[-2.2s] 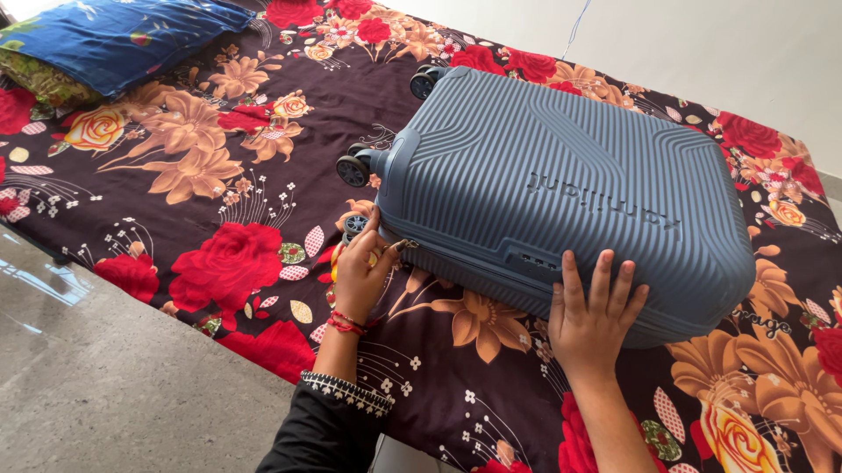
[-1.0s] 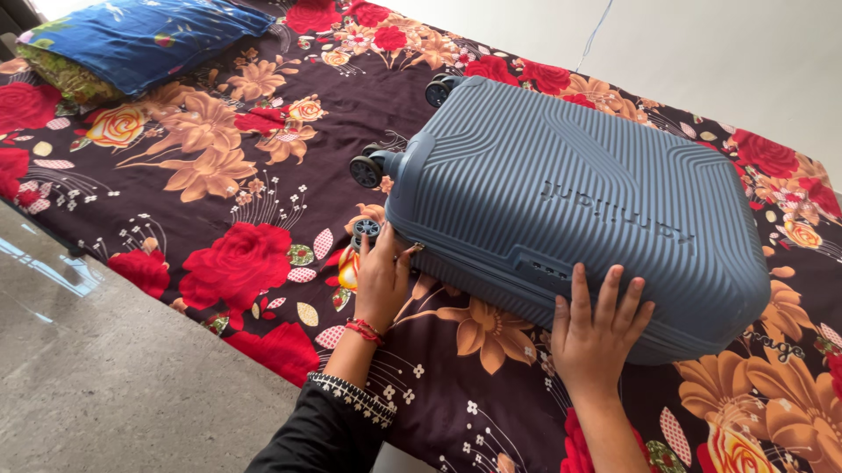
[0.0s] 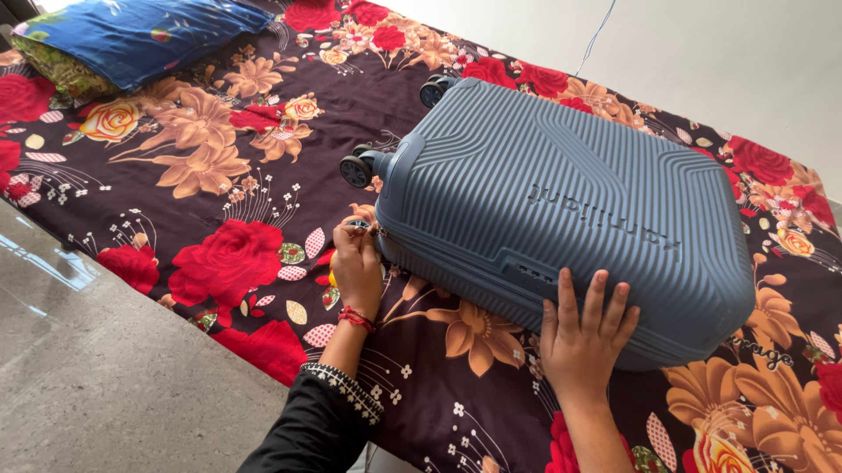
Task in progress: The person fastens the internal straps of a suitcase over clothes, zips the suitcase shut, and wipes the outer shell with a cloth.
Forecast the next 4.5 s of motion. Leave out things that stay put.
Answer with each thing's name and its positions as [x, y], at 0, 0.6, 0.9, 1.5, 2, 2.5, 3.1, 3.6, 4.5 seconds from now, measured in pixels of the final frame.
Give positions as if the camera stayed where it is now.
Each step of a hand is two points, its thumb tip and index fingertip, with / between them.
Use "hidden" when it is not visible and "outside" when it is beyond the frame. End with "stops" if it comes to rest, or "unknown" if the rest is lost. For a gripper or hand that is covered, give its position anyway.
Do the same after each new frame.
left hand: [366, 231]/[360, 229] [362, 221]/[359, 219] [362, 212]/[359, 209] [363, 202]/[360, 204] [372, 212]/[365, 207] [372, 216]/[365, 211] [369, 200]/[364, 193] [377, 188]/[371, 175] [374, 188]/[369, 176]
right hand: [546, 303]/[564, 273] [546, 304]/[563, 273] [548, 303]/[567, 272] [548, 303]/[571, 271] [535, 305]/[578, 273] [536, 309]/[581, 277] [531, 301]/[577, 270] [532, 307]/[580, 281] [441, 282]/[443, 245]

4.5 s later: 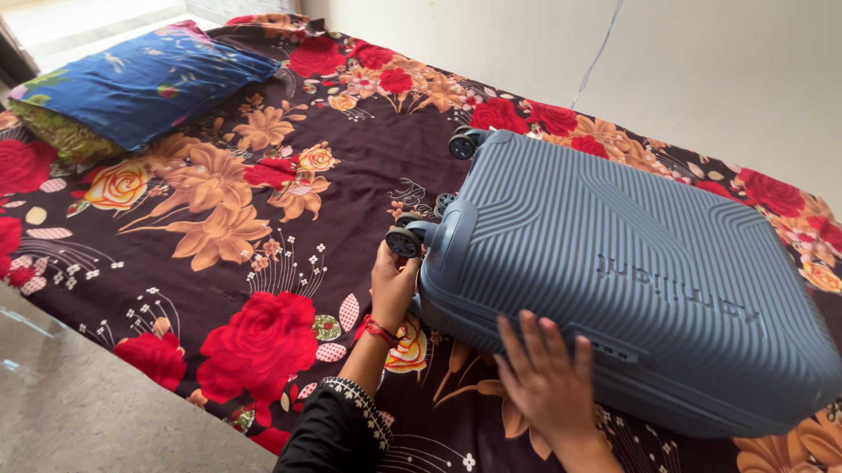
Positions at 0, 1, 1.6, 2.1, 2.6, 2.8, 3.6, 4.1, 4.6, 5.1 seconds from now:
blue hard-shell suitcase: [624, 276] [619, 273] [616, 277] [616, 273] [605, 258] [606, 263] [583, 256] [583, 253] [588, 249] [590, 250]
left hand: [417, 254]/[411, 241] [417, 246]/[410, 241] [415, 251]/[413, 251] [419, 245]/[424, 232] [423, 244]/[429, 230] [426, 240]/[430, 230] [439, 246]/[447, 236] [437, 236]/[444, 230] [440, 224]/[444, 219] [445, 222]/[447, 214]
right hand: [500, 357]/[505, 322] [469, 347]/[471, 318] [468, 348]/[468, 320] [466, 348]/[466, 316] [446, 289]/[481, 239] [440, 283]/[479, 241] [432, 258]/[470, 222] [436, 262]/[459, 217] [440, 257]/[452, 227] [427, 255]/[437, 210]

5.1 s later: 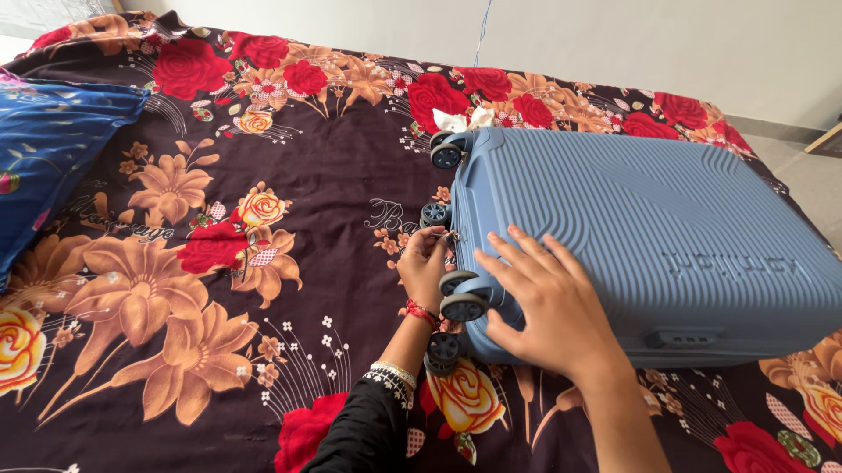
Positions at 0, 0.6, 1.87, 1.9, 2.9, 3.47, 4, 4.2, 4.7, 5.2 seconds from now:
blue hard-shell suitcase: [642, 244] [637, 241] [636, 251] [635, 253] [632, 261] [644, 268] stops
left hand: [444, 238]/[442, 228] [444, 226]/[441, 222] [441, 182]/[457, 169] [442, 178]/[459, 166] [452, 249]/[463, 242] [474, 281]/[467, 264] [513, 318]/[499, 298] [506, 316]/[503, 302] [492, 305]/[489, 296] [482, 303]/[481, 293]
right hand: [490, 308]/[483, 253] [493, 269]/[489, 243] [636, 338]/[711, 363] [634, 345]/[701, 374] [781, 330]/[737, 288] [716, 307]/[740, 273] [567, 332]/[627, 276] [557, 302]/[621, 273] [566, 302]/[617, 279] [565, 303]/[617, 280]

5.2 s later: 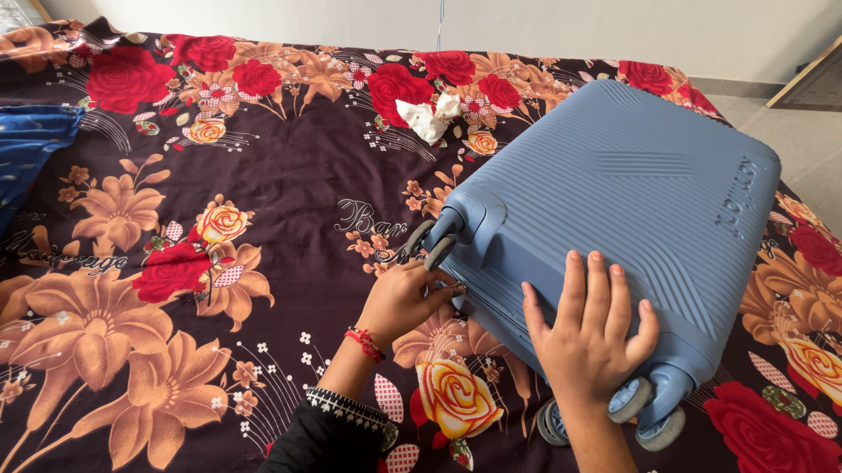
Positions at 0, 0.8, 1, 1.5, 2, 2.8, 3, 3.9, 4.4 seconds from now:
blue hard-shell suitcase: [613, 243] [610, 246] [613, 245] [614, 244] [615, 247] [611, 238] [619, 245] [648, 260] [642, 257]
left hand: [451, 293]/[450, 282] [435, 288]/[439, 280] [429, 283]/[430, 277] [427, 275]/[427, 265] [446, 290]/[439, 267] [463, 245]/[454, 227] [485, 270]/[467, 234] [471, 308]/[462, 290] [464, 310]/[456, 294]
right hand: [531, 286]/[580, 258] [531, 288]/[580, 261] [532, 289]/[579, 261] [535, 290]/[582, 260] [508, 309]/[534, 267] [535, 354]/[540, 319] [553, 365]/[560, 324] [520, 293]/[570, 248] [514, 286]/[562, 246]

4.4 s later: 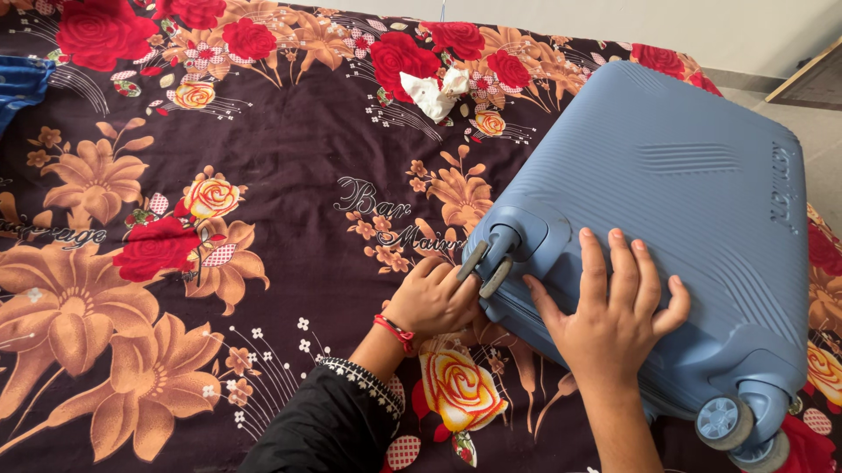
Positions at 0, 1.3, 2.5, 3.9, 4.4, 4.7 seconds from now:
blue hard-shell suitcase: [647, 244] [652, 243] [647, 245] [636, 227] stops
crumpled white cloth: [434, 93] [434, 93] [434, 93] [422, 86] [435, 88] [467, 90]
left hand: [476, 298]/[468, 281] [452, 280]/[449, 270] [446, 243]/[437, 242] [427, 123]/[421, 102] [436, 115]/[435, 104] [448, 69]/[444, 69]

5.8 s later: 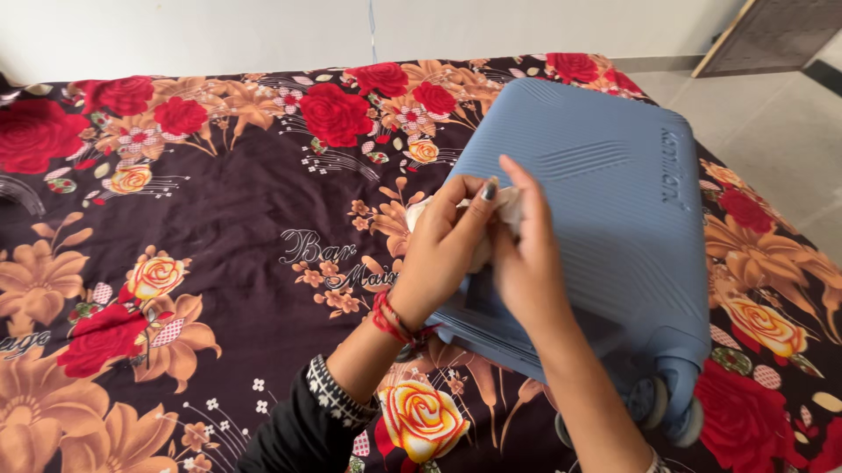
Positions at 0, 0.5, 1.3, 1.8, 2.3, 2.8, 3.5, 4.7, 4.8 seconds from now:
blue hard-shell suitcase: [572, 230] [572, 230] [543, 238] [534, 238] [530, 237] [541, 243] [561, 242] [501, 234] [504, 237]
crumpled white cloth: [471, 221] [532, 269] [630, 215] [541, 220] [665, 175] [515, 201] [562, 135] [657, 155] [644, 151]
left hand: [487, 196]/[494, 196] [497, 229]/[496, 211] [495, 218]/[461, 186] [477, 211]/[453, 185] [483, 203]/[449, 184] [477, 202]/[430, 168] [479, 213]/[443, 169] [515, 224]/[464, 194] [514, 223]/[463, 195]
right hand: [496, 218]/[509, 163] [542, 235]/[525, 189] [613, 195]/[606, 165] [504, 224]/[492, 188] [655, 159]/[650, 141] [494, 202]/[486, 178] [547, 124]/[534, 108] [645, 145]/[631, 120] [630, 141]/[622, 121]

